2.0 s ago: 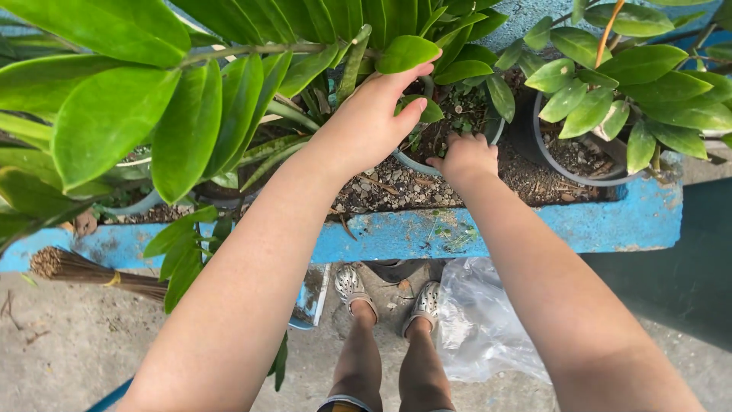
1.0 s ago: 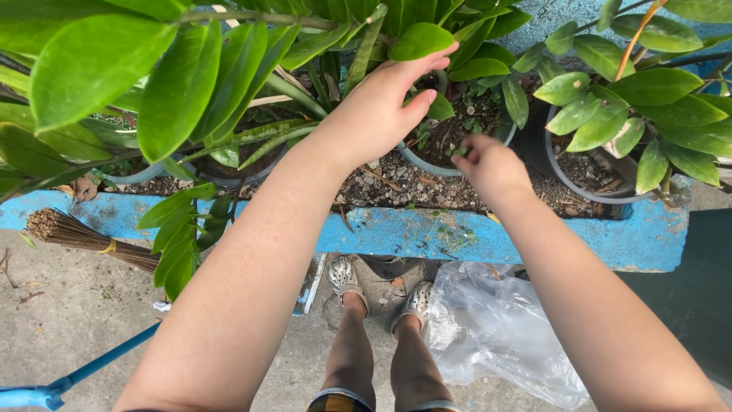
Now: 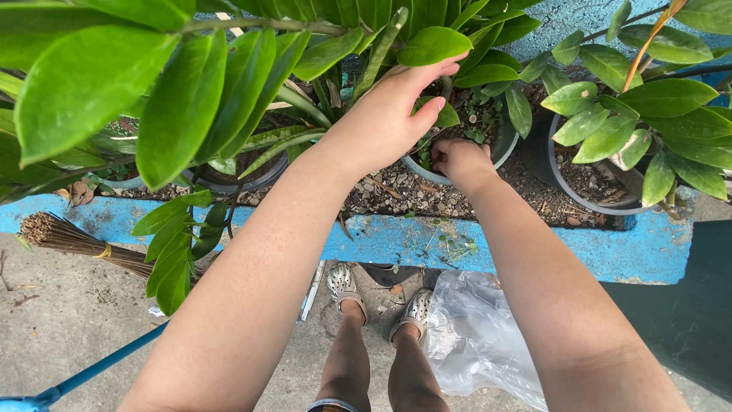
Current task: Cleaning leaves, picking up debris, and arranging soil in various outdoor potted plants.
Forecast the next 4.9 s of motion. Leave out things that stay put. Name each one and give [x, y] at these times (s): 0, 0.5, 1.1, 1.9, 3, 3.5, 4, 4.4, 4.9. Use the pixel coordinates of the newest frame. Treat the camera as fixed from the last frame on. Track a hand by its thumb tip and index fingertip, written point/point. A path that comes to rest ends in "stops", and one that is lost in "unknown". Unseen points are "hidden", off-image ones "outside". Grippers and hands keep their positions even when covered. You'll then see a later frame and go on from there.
long glossy-leaved ZZ plant branch: [234, 23] [234, 15] [239, 14] [216, 7] [204, 13] [203, 17] [188, 6] [194, 14] [201, 15]
right hand: [438, 168]/[436, 155] [428, 152]/[431, 146] [418, 132]/[413, 136] [449, 242]/[446, 216] [472, 149]/[475, 146] [466, 152]/[472, 133] [459, 131]/[469, 116] [459, 135]/[468, 112] [462, 176]/[456, 164]

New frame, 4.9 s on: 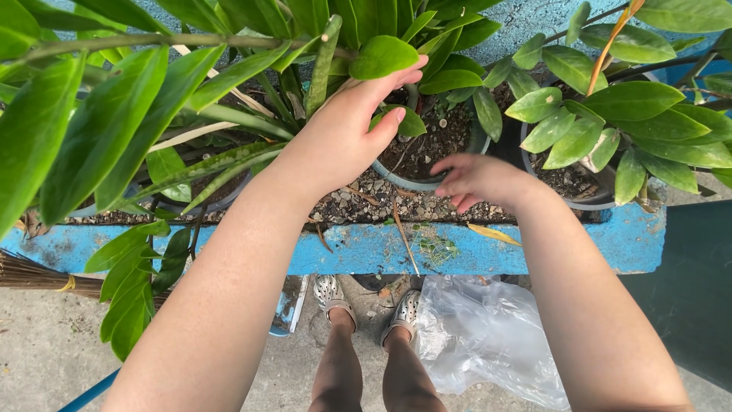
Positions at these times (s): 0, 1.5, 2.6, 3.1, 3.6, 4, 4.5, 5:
long glossy-leaved ZZ plant branch: [143, 40] [147, 38] [162, 49] [303, 212] [408, 313] [406, 277] stops
left hand: [402, 117]/[422, 55] [399, 116]/[419, 56] [407, 121]/[422, 71] [428, 208]/[445, 171] outside [440, 158]/[449, 139] [439, 222]/[444, 177] [439, 222]/[444, 183]
right hand: [442, 181]/[435, 168] [466, 179]/[458, 153] [465, 162]/[462, 157] [475, 162]/[467, 132] [433, 130]/[424, 81] [485, 179]/[449, 160] [481, 183]/[452, 178] [423, 128]/[438, 126]

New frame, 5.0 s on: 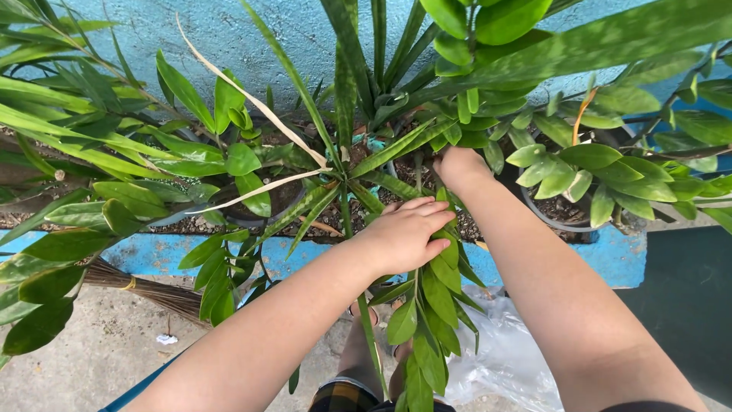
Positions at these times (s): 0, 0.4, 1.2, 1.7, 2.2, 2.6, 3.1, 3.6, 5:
long glossy-leaved ZZ plant branch: [423, 288] [418, 290] [420, 291] [425, 292] [423, 293] [418, 296] [420, 291] [423, 285] [415, 262]
left hand: [446, 245]/[451, 214] [444, 247]/[450, 217] [445, 251]/[450, 220] [447, 249]/[452, 218] [444, 249]/[451, 219] [442, 256]/[448, 226] [445, 256]/[451, 225] [447, 244]/[454, 213] [437, 218]/[450, 190]
right hand: [434, 165]/[446, 163] [442, 163]/[440, 164] [454, 183]/[457, 183] [509, 221]/[506, 230] [464, 195]/[460, 181] [403, 138]/[404, 126] [407, 144]/[406, 140] [501, 197]/[502, 191] [438, 150]/[434, 149]

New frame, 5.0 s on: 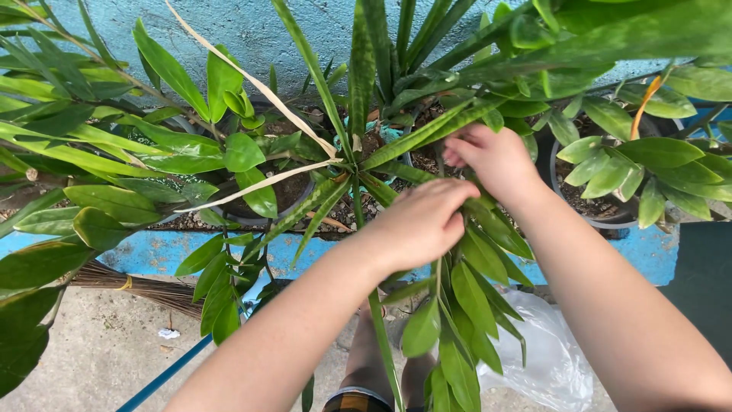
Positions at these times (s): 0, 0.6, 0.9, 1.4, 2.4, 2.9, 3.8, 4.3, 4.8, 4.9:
long glossy-leaved ZZ plant branch: [444, 280] [459, 227] stops
brown dried leaf strip: hidden hidden hidden hidden [499, 149] [512, 204] hidden hidden hidden hidden
left hand: [460, 222]/[473, 190] [427, 70]/[434, 55] [369, 70]/[373, 35] [348, 83]/[353, 37] [368, 92]/[369, 49] [417, 149]/[428, 123] [579, 284]/[572, 251] outside [585, 130]/[594, 110] [567, 141]/[565, 134]
right hand: [455, 142]/[450, 141] [520, 169]/[505, 144] [457, 118]/[462, 97] [424, 90]/[418, 67] [547, 183]/[537, 190] [514, 262]/[534, 234] [688, 213]/[728, 210] [647, 207]/[644, 195] [604, 249]/[605, 212] [606, 250]/[606, 213]

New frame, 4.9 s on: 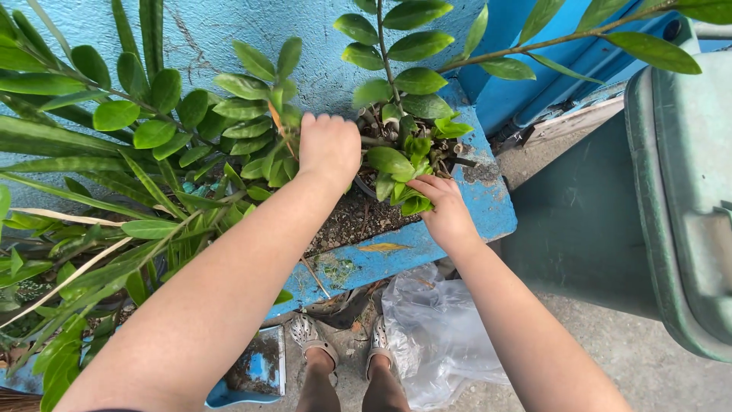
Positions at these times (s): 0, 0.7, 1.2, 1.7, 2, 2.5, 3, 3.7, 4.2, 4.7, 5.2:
short brown dried stem: hidden hidden hidden hidden hidden hidden hidden [429, 230] [427, 299] stops
left hand: [343, 143]/[344, 138] [350, 159]/[362, 136] [321, 263]/[326, 250] [318, 261]/[321, 252] [318, 264]/[322, 255] [340, 263]/[343, 255] [342, 261]/[347, 253] [347, 264]/[350, 257] [337, 254]/[338, 242] [363, 236]/[359, 218] [325, 251]/[320, 235]
right hand: [426, 213]/[409, 183] [439, 194]/[460, 171] [367, 185]/[364, 170] [379, 159]/[372, 163] [372, 231]/[371, 241] [407, 194]/[413, 193] [406, 187]/[412, 185] [422, 242]/[426, 242] [423, 194]/[438, 171] [435, 171]/[438, 170] [406, 252]/[406, 242]

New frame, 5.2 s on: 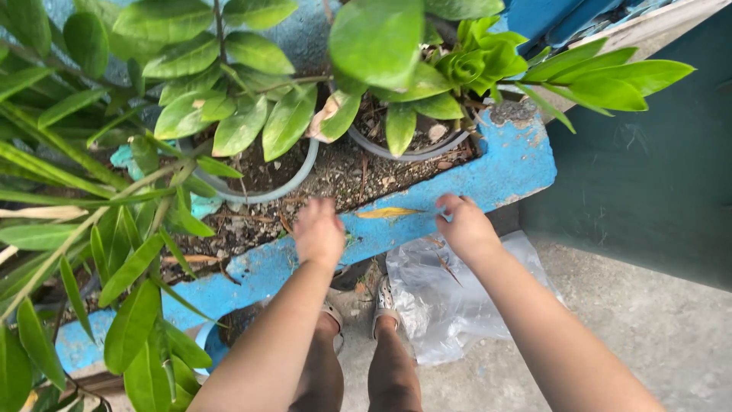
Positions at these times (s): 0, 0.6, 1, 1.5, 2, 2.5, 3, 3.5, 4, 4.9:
yellow dried leaf: [388, 213] [370, 213] [326, 289] [270, 384] hidden hidden hidden hidden hidden hidden
orange-brown dried leaf: [192, 260] [192, 260] [192, 260] [192, 260] [192, 260] [192, 260] [196, 248] [167, 293] hidden hidden
small dark curved twig: [229, 274] [229, 274] [229, 274] [229, 274] [213, 254] hidden hidden hidden hidden hidden
thin dark twig: hidden hidden hidden hidden hidden hidden [212, 222] [212, 222] [219, 215] [227, 283]
left hand: [338, 222]/[330, 203] [311, 240]/[316, 227] [306, 281]/[309, 269] [235, 316]/[235, 308] [206, 269]/[202, 258] [226, 250]/[227, 235] [227, 245]/[222, 233] [219, 297]/[218, 291] [224, 329]/[223, 321] [191, 296]/[191, 289]
right hand: [434, 224]/[434, 212] [386, 218]/[381, 209] [334, 261]/[325, 247] [274, 276]/[271, 267] [251, 253]/[248, 243] [265, 264]/[261, 258] [292, 212]/[287, 201] [269, 279]/[271, 275] [242, 221]/[235, 205] [253, 278]/[248, 267]

